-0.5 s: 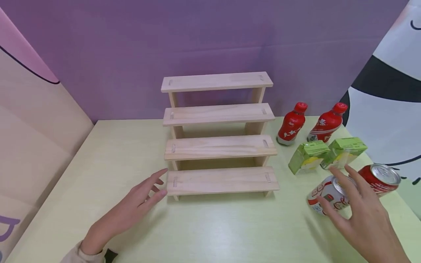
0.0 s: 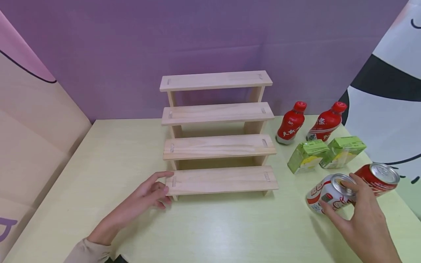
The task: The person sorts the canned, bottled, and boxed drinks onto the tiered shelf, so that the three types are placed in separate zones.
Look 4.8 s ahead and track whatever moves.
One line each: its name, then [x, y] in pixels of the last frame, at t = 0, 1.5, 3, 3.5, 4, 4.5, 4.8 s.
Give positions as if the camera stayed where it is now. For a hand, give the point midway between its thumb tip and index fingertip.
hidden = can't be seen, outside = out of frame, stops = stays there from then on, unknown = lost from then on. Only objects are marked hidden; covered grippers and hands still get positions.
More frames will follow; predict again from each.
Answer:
white Coca-Cola can: [330, 194] [326, 190] [304, 164] [288, 150] [266, 138] [239, 120] [225, 106]
right hand: [336, 188] [332, 185] [313, 164] [294, 150] [274, 139] [248, 119] [235, 106]

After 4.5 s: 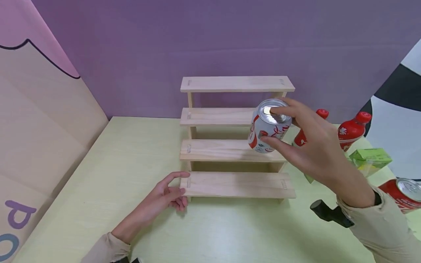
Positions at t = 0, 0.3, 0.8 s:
white Coca-Cola can: [269, 126] [252, 110] [238, 86]
right hand: [274, 124] [259, 110] [244, 82]

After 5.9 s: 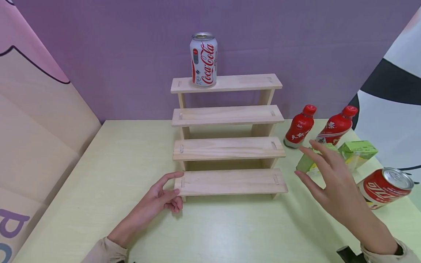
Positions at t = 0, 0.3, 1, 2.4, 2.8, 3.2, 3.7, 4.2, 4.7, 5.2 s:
red Coca-Cola can: [384, 188] [384, 188] [384, 188] [374, 187] [373, 186] [374, 186] [369, 185] [372, 181] [372, 172] [368, 157]
right hand: [303, 159] [312, 162] [363, 157] [377, 179] [378, 179] [381, 179] [376, 177] [376, 170] [376, 162] [368, 147]

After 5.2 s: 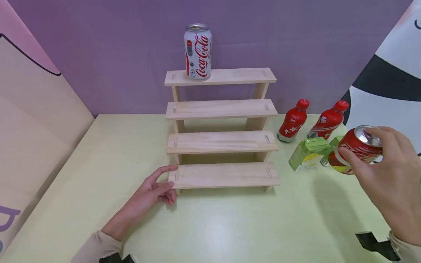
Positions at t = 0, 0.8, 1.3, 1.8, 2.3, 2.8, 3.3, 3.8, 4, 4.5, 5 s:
red Coca-Cola can: [356, 150] [318, 109] [285, 85] [274, 64] [267, 49] [253, 46] [252, 50] stops
right hand: [358, 141] [317, 102] [285, 77] [274, 53] [270, 35] [254, 32] [253, 39] [258, 39] [260, 44] [271, 63] [283, 81]

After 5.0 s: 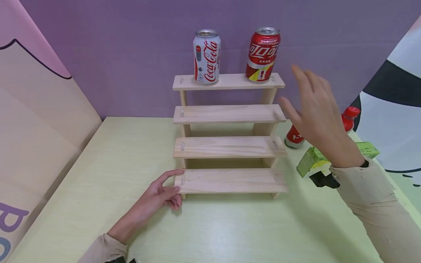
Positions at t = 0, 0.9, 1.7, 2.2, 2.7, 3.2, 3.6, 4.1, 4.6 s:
green juice box: [312, 162] [312, 162] [312, 162] [312, 162] [309, 160] [309, 155] [310, 152] stops
right hand: [292, 86] [307, 122] [315, 138] [318, 144] [317, 149] [311, 149] stops

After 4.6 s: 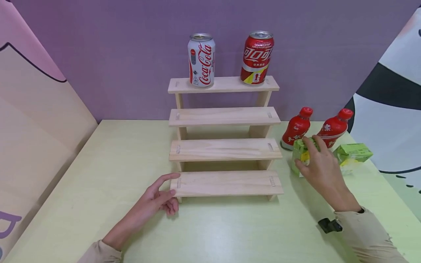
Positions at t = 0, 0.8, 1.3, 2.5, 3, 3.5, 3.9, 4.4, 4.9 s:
green juice box: [305, 155] [306, 149] [305, 143] [287, 126] [269, 114] [251, 104] [229, 97] [208, 94] [201, 98]
right hand: [304, 149] [306, 143] [306, 136] [289, 122] [270, 111] [253, 99] [230, 92] [209, 90] [203, 93]

